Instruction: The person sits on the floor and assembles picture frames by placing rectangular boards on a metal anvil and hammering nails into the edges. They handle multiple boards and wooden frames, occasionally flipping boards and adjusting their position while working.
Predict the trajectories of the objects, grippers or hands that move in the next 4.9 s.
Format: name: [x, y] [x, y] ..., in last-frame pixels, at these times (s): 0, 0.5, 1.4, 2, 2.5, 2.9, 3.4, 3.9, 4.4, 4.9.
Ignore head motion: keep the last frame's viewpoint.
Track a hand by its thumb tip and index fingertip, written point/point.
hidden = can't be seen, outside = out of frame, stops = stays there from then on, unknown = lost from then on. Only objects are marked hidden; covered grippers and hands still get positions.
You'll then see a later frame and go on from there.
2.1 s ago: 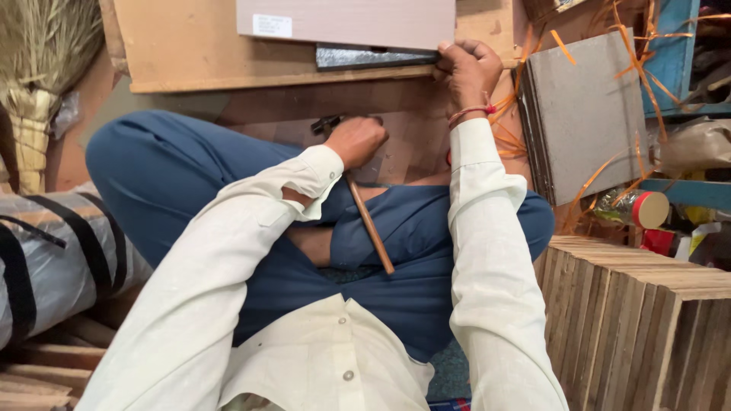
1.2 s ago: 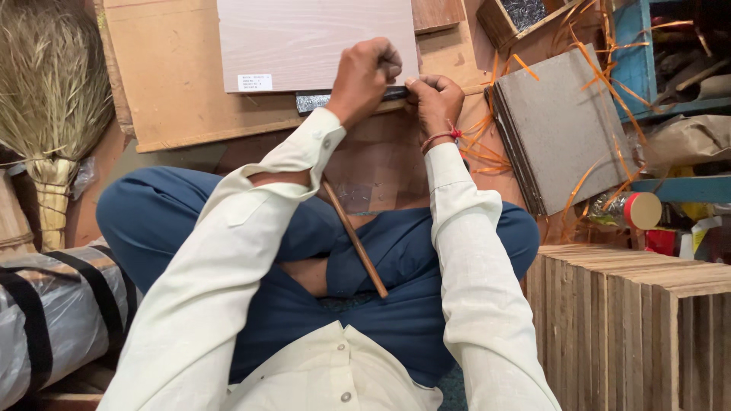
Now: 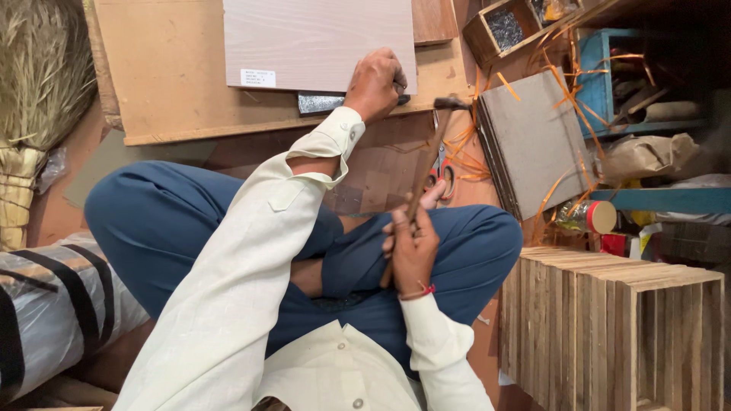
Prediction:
wooden-handled hammer: [424, 171] [416, 134] [411, 124] [422, 126] [400, 142] [456, 181] [481, 174] [485, 182] [468, 183] [448, 174]
left hand: [395, 84]/[398, 87] [387, 78]/[390, 81] [371, 68]/[371, 61] [381, 73]/[380, 69] [384, 74]/[386, 67] [391, 115]/[404, 104] [395, 185]/[394, 186] [404, 201]/[406, 197] [371, 139]/[377, 136] [346, 96]/[351, 98]
right hand: [398, 214]/[401, 201] [408, 179]/[419, 163] [409, 182]/[418, 160] [408, 175]/[420, 159] [398, 180]/[406, 170] [448, 198]/[439, 187] [468, 191]/[459, 179] [464, 201]/[460, 186] [448, 201]/[447, 187] [431, 197]/[433, 183]

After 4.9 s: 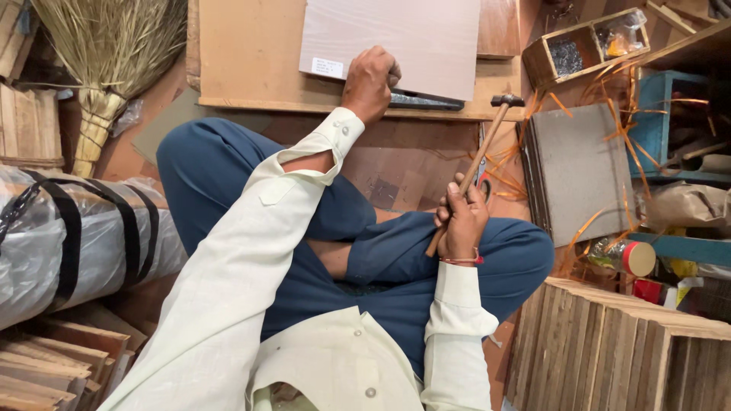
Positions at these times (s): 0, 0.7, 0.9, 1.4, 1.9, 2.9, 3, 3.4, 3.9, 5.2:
wooden-handled hammer: [474, 166] [411, 135] [409, 142] [426, 132] [454, 105] [432, 145] [433, 145] [427, 141] [435, 141] [427, 147]
pale pink laminated board with white label: [392, 37] [392, 37] [392, 37] [392, 37] [392, 37] [392, 37] [386, 44] [419, 66] [437, 58] [437, 58]
left hand: [389, 75]/[393, 78] [383, 77]/[385, 78] [380, 75]/[384, 78] [365, 72]/[370, 74] [367, 66]/[371, 68] [328, 59]/[326, 42] [309, 53]/[293, 37] [350, 66]/[340, 62] [382, 164]/[383, 163] [350, 87]/[353, 81]
right hand: [453, 187]/[457, 175] [413, 187]/[419, 170] [412, 189]/[419, 174] [422, 190]/[431, 177] [432, 186]/[445, 169] [427, 189]/[430, 185] [427, 190]/[427, 191] [425, 189]/[427, 182] [431, 189]/[428, 190] [427, 192]/[431, 181]

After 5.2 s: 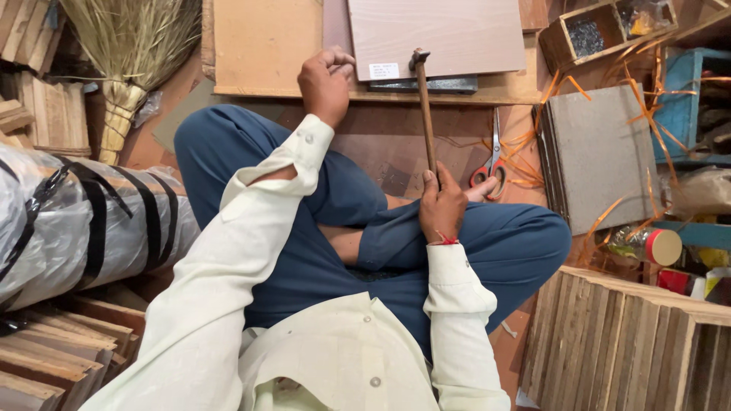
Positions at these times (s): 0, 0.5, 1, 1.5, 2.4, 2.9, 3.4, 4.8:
wooden-handled hammer: [428, 126] [424, 124] [424, 123] [422, 121] [417, 124] [423, 124] [444, 101] [412, 118]
pale pink laminated board with white label: [436, 32] [436, 32] [436, 32] [436, 32] [436, 32] [417, 5] [419, 1] outside
left hand: [351, 69]/[354, 62] [362, 48]/[364, 41] [371, 54]/[374, 54] [376, 58]/[379, 60] [372, 62]/[370, 58] [376, 47]/[362, 45] stops
right hand: [429, 171]/[434, 161] [423, 171]/[429, 160] [422, 164]/[430, 152] [422, 167]/[429, 156] [415, 169]/[419, 158] [414, 168]/[418, 157] [426, 166]/[434, 152] [407, 164]/[415, 152]

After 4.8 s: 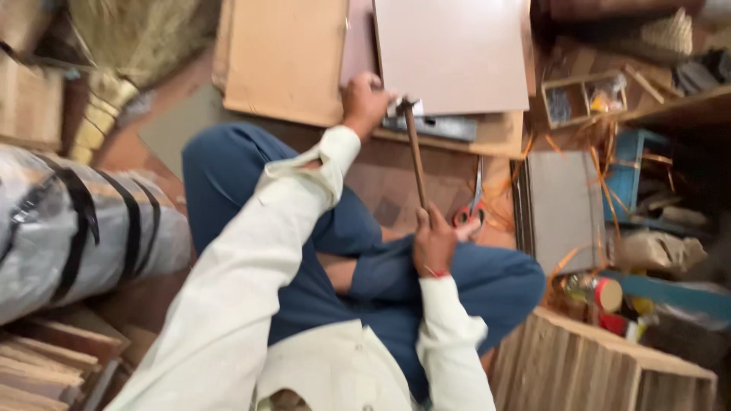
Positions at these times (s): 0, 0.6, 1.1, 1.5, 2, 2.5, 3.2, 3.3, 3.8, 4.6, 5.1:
wooden-handled hammer: [417, 163] [416, 239] [399, 245] stops
pale pink laminated board with white label: [450, 48] [457, 53] [433, 83] [407, 100] [419, 84] stops
small metal hanger hook: hidden hidden hidden hidden hidden hidden [533, 211] [523, 210] [468, 202] hidden hidden
left hand: [397, 92]/[381, 87] [416, 83]/[415, 90] [427, 113]/[430, 110] [429, 143]/[424, 154] [434, 190]/[432, 183] [467, 178]/[474, 171] [469, 191]/[470, 190] [469, 196]/[470, 189] [467, 198]/[468, 194] [456, 199]/[459, 207] [360, 104]/[352, 102]
right hand: [420, 211]/[428, 201] [423, 250]/[407, 245] [472, 247]/[475, 237] [479, 199]/[484, 194] [533, 200]/[530, 196] [564, 201]/[557, 196] [554, 202]/[547, 197] [539, 198]/[532, 196] [470, 207]/[466, 202] [458, 202]/[455, 198] [484, 181]/[480, 183]

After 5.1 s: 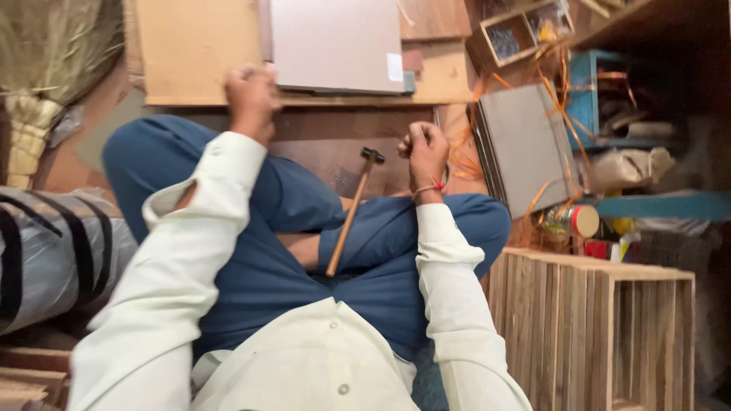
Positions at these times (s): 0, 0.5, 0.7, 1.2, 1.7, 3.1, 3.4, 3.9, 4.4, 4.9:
pale pink laminated board with white label: [336, 41] [335, 38] [325, 36] [325, 40] [327, 45] [323, 48] [323, 48] [328, 53] [336, 36] [336, 36]
small metal hanger hook: hidden [360, 108] [348, 110] [338, 110] [335, 114] [335, 115] [336, 116] [342, 102] [347, 88] [347, 88]
left hand: [270, 68]/[262, 68] [296, 110]/[293, 103] [322, 108]/[323, 105] [325, 106]/[326, 106] [326, 112]/[328, 110] [312, 98]/[328, 114] [310, 97]/[329, 112] [321, 76]/[336, 96] [343, 145]/[342, 142] [337, 166]/[339, 164]
right hand: [414, 123]/[412, 127] [364, 110]/[360, 111] [357, 111]/[353, 111] [341, 112]/[338, 113] [343, 113]/[340, 115] [338, 111]/[336, 116] [341, 116]/[335, 120] [398, 156]/[394, 153] [407, 158]/[402, 155] [402, 159]/[395, 157]

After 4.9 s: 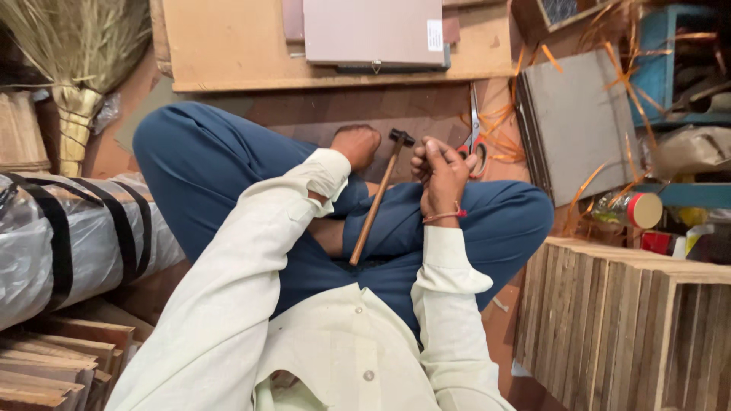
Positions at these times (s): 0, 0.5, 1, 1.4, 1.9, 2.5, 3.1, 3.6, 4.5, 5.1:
wooden-handled hammer: [379, 196] [379, 192] [395, 183] [398, 169] [424, 119] [419, 98] [410, 110] [402, 112] [421, 86] [409, 89]
pale pink laminated board with white label: [372, 29] [372, 29] [372, 29] [372, 29] [372, 29] [372, 29] [372, 29] outside stops
left hand: [366, 149]/[368, 147] [365, 114]/[377, 107] [357, 50]/[367, 48] [365, 41]/[369, 48] [365, 46]/[370, 48] [363, 48]/[369, 50] [334, 45]/[300, 19] [331, 38]/[305, 37] [341, 31]/[311, 34] [347, 38]/[317, 37]
right hand: [434, 143]/[427, 140] [376, 170]/[392, 152] [391, 164]/[414, 134] [395, 159]/[385, 157] [408, 167]/[409, 154] [410, 157]/[417, 139] [407, 160]/[412, 150] [400, 160]/[406, 147] [403, 152]/[411, 136] [401, 150]/[409, 134]

